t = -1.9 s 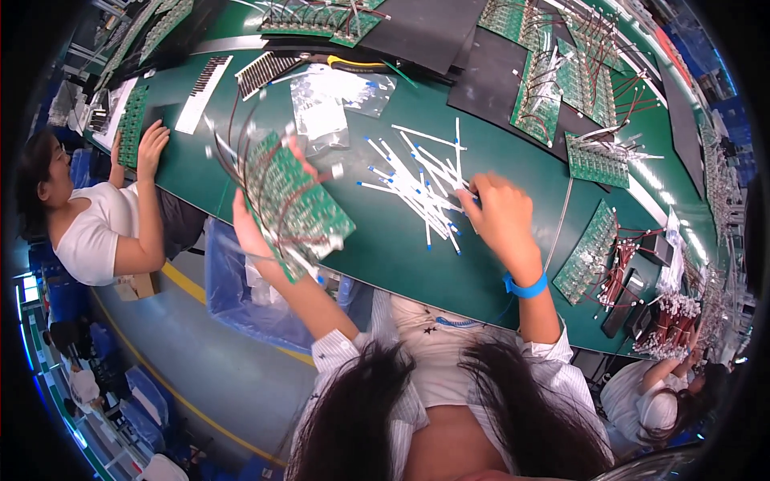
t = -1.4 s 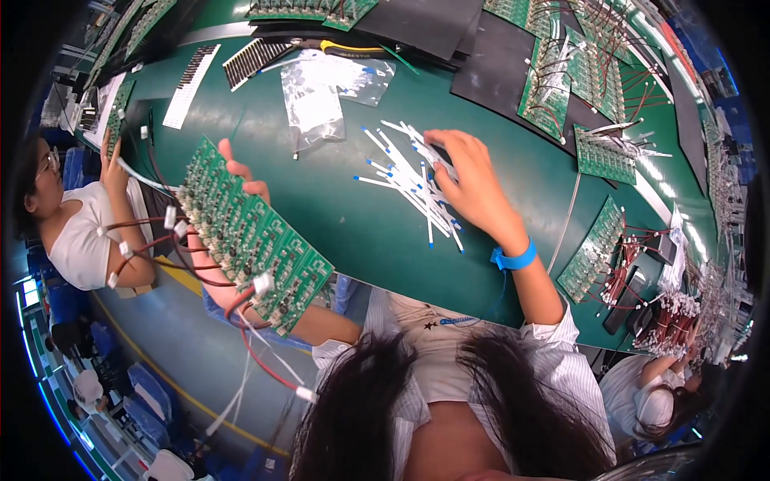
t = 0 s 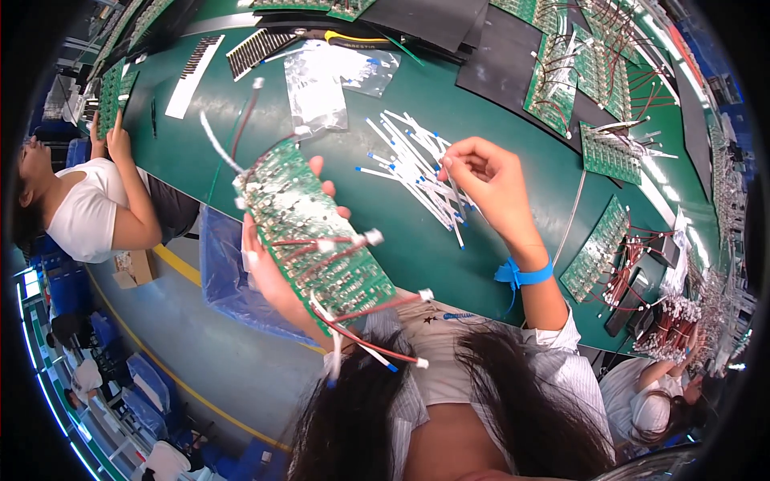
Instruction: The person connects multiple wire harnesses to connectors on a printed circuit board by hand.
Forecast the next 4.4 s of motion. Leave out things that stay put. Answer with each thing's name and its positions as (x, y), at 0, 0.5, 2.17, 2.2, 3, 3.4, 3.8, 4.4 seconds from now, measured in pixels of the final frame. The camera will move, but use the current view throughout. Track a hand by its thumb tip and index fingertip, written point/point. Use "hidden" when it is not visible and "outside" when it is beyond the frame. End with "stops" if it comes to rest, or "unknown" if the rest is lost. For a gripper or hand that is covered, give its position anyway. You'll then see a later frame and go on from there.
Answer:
green circuit board with wire harnesses: (313, 238) (378, 240) (459, 123) (464, 114) (488, 73) (490, 61) (486, 51) (532, 53)
white flat cable with blue tips: (455, 190) (496, 191) (607, 41) (612, 42) (601, 32) (582, 12) (585, 4) (590, 35)
left hand: (251, 214)/(286, 164) (320, 200)/(380, 147) (396, 49)/(470, 33) (394, 40)/(468, 26) outside outside outside outside
right hand: (446, 165)/(443, 161) (501, 189)/(492, 172) (593, 39)/outside (591, 38)/outside (553, 31)/outside (556, 12)/outside (554, 28)/(554, 24) (552, 28)/(567, 13)

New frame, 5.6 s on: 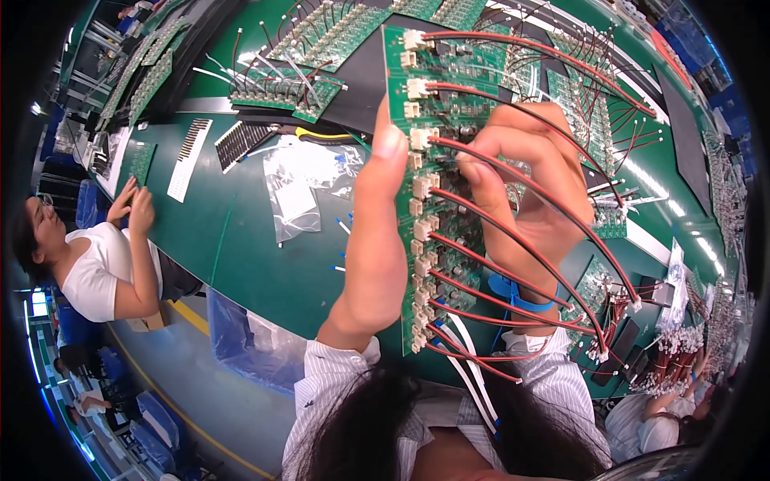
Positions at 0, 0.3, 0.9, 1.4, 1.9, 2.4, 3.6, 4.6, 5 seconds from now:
green circuit board with wire harnesses: (448, 186) (445, 186) (443, 181) (452, 183) (461, 188) (456, 189) (461, 193) stops
white flat cable with blue tips: (517, 171) (515, 176) (524, 203) (556, 195) hidden hidden (513, 111) (526, 112) (538, 78)
left hand: (373, 136)/(437, 87) (376, 134)/(441, 86) (396, 127)/(450, 95) (391, 123)/(441, 102) (434, 148)/(448, 90) (443, 143)/(443, 89) (445, 147)/(449, 91) (448, 150)/(451, 96) (442, 153)/(451, 99)
right hand: (463, 164)/(479, 149) (455, 164)/(477, 147) (459, 159)/(473, 143) (466, 150)/(474, 135) (460, 149)/(468, 129) (464, 148)/(466, 129) (468, 144)/(476, 130) (464, 143)/(470, 137) (471, 145)/(476, 138)

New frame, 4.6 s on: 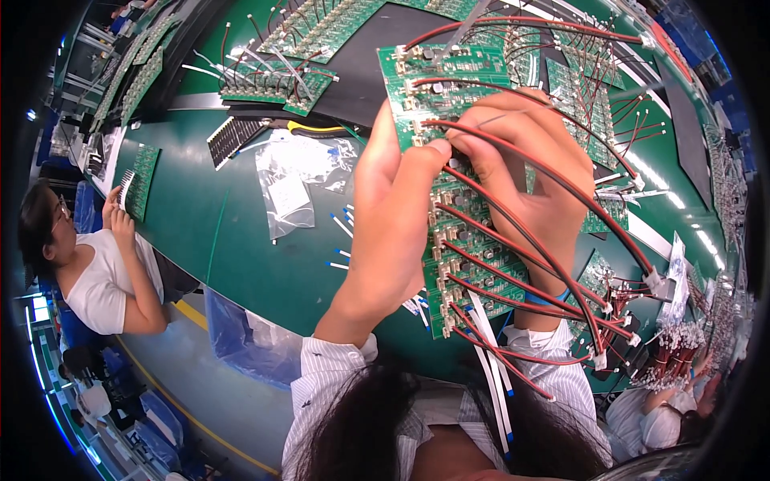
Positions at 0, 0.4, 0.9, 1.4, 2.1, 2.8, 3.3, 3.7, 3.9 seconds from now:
green circuit board with wire harnesses: (463, 188) (464, 190) (463, 185) (445, 176) (443, 177) (453, 177) (440, 175) (442, 178) (450, 173)
white flat cable with blue tips: (529, 102) (542, 66) (560, 81) (542, 174) (549, 195) (532, 207) (548, 212) (513, 205) (508, 205)
left hand: (445, 143)/(448, 85) (439, 147)/(448, 88) (444, 156)/(423, 86) (418, 159)/(411, 75) (437, 175)/(409, 67) (439, 187)/(400, 72) (424, 175)/(389, 65) (435, 187)/(402, 72) (438, 184)/(405, 77)
right hand: (462, 135)/(469, 128) (470, 137)/(475, 129) (468, 136)/(470, 128) (455, 146)/(458, 130) (458, 158)/(474, 137) (453, 170)/(464, 148) (453, 160)/(462, 139) (450, 157)/(469, 145) (452, 174)/(463, 144)

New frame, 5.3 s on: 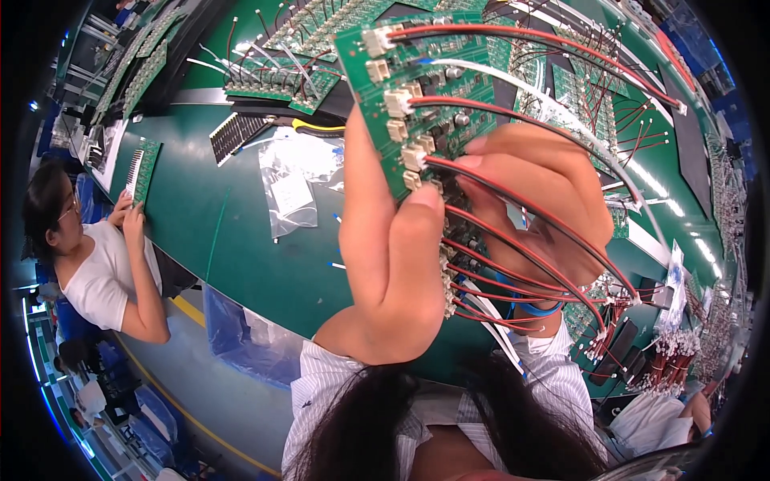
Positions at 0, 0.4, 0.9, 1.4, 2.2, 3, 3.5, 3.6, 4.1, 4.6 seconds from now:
green circuit board with wire harnesses: (450, 180) (458, 183) (447, 180) (459, 178) (451, 193) (445, 181) (446, 183) (456, 174) (306, 182) (305, 308)
white flat cable with blue tips: (517, 216) (516, 235) (509, 243) (519, 266) (512, 272) (531, 231) (514, 236) (518, 224) (519, 93) (441, 279)
left hand: (433, 209)/(406, 80) (443, 218)/(405, 81) (441, 220)/(400, 84) (441, 218)/(401, 91) (447, 241)/(385, 99) (433, 204)/(392, 81) (440, 205)/(392, 77) (440, 200)/(393, 75) (242, 159)/(261, 122) (266, 294)/(290, 254)
right hand: (466, 173)/(477, 164) (472, 180)/(472, 162) (467, 204)/(472, 162) (463, 239)/(455, 169) (447, 250)/(457, 181) (459, 183)/(473, 165) (462, 199)/(470, 164) (463, 190)/(473, 158) (480, 128)/(469, 146) (446, 256)/(460, 252)

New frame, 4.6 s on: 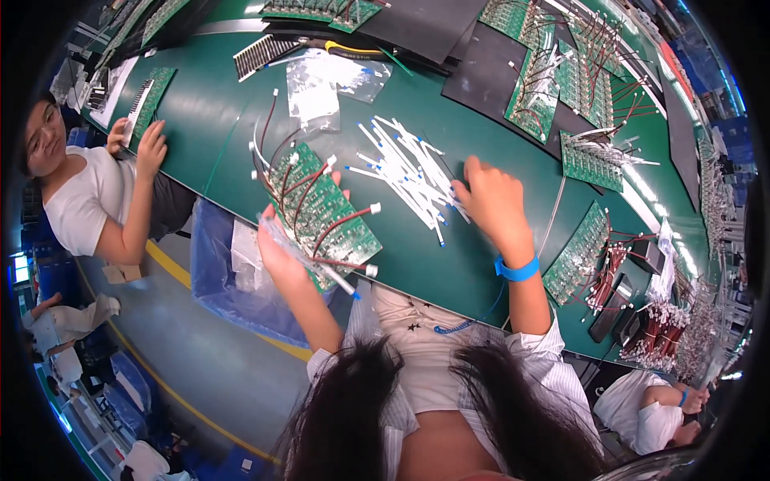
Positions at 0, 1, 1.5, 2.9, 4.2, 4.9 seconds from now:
green circuit board with wire harnesses: (320, 216) (356, 225) (403, 219) (442, 47) (403, 30) (408, 24)
white flat cable with blue tips: hidden (455, 192) (473, 177) (612, 7) outside (477, 3)
left hand: (282, 195)/(314, 159) (308, 207)/(347, 171) (358, 192)/(413, 162) outside outside outside
right hand: (464, 182)/(477, 180) (437, 163)/(437, 156) (486, 134)/(473, 128) (563, 23)/(557, 19) (433, 64)/(438, 42) (439, 71)/(443, 47)

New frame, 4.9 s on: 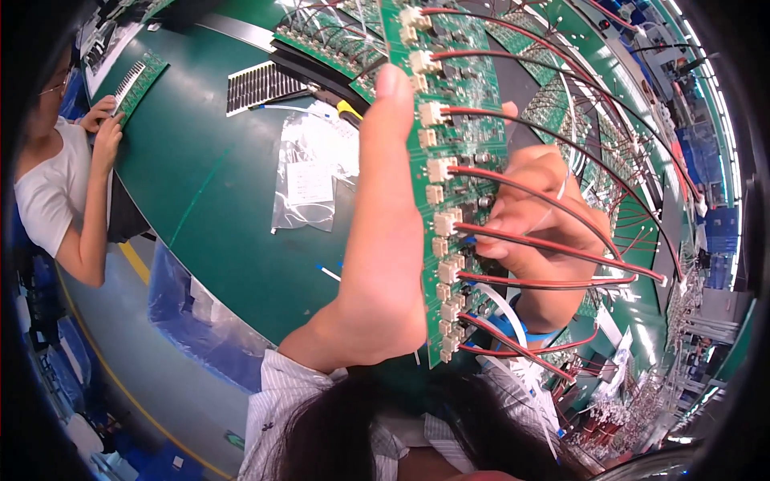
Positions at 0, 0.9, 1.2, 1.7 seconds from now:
white flat cable with blue tips: (565, 174) (572, 184) (563, 185) (532, 141)
left hand: (372, 71)/(502, 103) (385, 68)/(503, 106) (365, 81)/(501, 100) (371, 97)/(488, 120)
right hand: (472, 259)/(491, 228) (477, 259)/(498, 223) (481, 247)/(495, 224) (485, 210)/(497, 195)

